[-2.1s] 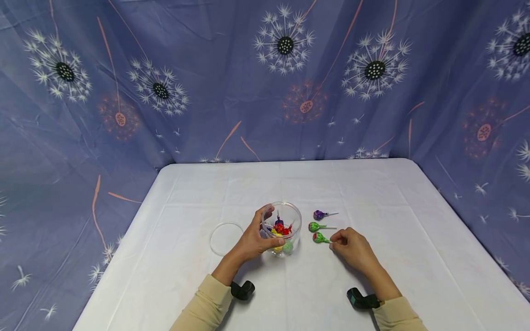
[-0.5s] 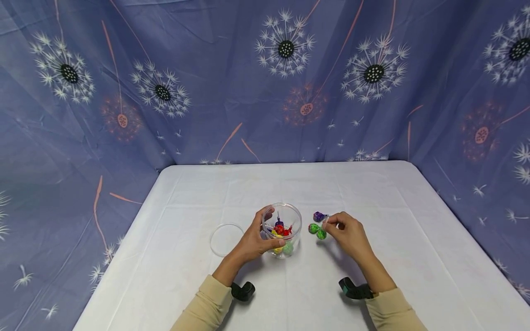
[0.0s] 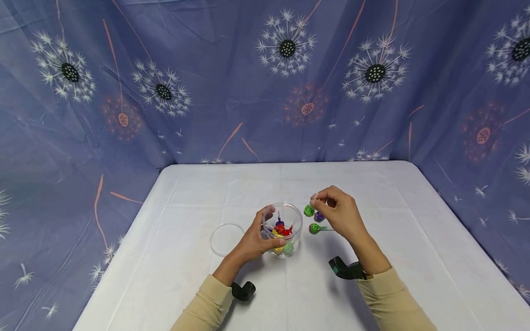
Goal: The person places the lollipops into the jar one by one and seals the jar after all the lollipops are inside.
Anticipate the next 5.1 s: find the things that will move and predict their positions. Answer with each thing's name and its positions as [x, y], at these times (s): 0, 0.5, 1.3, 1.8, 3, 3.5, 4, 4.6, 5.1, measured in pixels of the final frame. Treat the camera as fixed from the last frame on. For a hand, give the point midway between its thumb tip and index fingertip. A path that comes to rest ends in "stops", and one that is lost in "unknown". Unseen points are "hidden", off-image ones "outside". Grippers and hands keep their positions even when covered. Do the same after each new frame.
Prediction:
green wrapped lollipop: [309, 211] [289, 210] [285, 222] [286, 227] [287, 236] stops
right hand: [317, 202] [295, 202] [289, 214] [289, 219] [297, 207] [314, 204] [326, 213] [333, 223] [335, 228]

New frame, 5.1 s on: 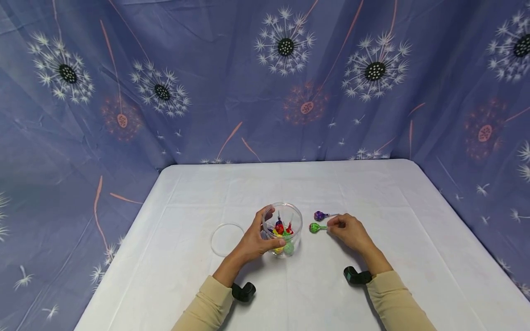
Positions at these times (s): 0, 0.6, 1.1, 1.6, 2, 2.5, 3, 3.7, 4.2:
green wrapped lollipop: [316, 227] [316, 227] [317, 226] [324, 228] [322, 220] [310, 209] [293, 210] [286, 218] [286, 219]
right hand: [335, 227] [333, 230] [335, 227] [334, 220] [329, 211] [317, 200] [298, 200] [288, 210] [288, 212]

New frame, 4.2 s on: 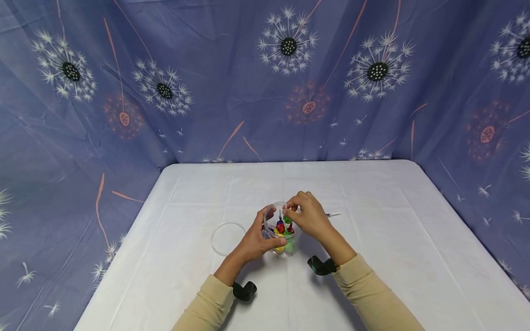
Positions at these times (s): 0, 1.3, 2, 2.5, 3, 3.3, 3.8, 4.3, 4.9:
right hand: [289, 211] [316, 195] [335, 203] [340, 210] [339, 216] [339, 217] [337, 215] [335, 210] [328, 200]

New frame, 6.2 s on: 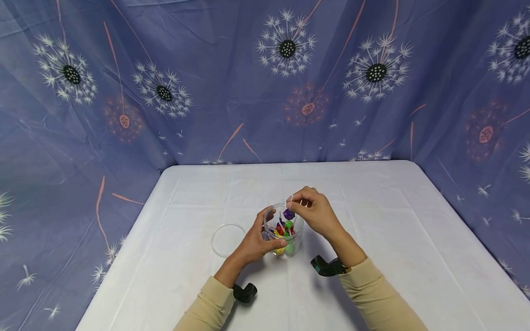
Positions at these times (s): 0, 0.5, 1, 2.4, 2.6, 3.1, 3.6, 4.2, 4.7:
left hand: [284, 224] [284, 224] [283, 224] [283, 224] [283, 224] [284, 224] [267, 232] [236, 236] [232, 239]
right hand: [292, 205] [288, 211] [288, 212] [298, 224] stops

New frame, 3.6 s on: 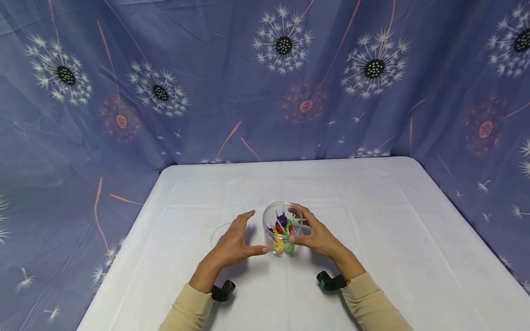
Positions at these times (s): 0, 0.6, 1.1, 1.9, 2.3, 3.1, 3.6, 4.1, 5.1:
clear round jar lid: [222, 234] [222, 234] [228, 238] [227, 239] [233, 234] [242, 224] [257, 211] [278, 210] [283, 215]
left hand: [266, 231] [235, 236] [230, 238] [230, 240] [236, 234] [245, 223] [262, 212] [283, 211] [288, 214]

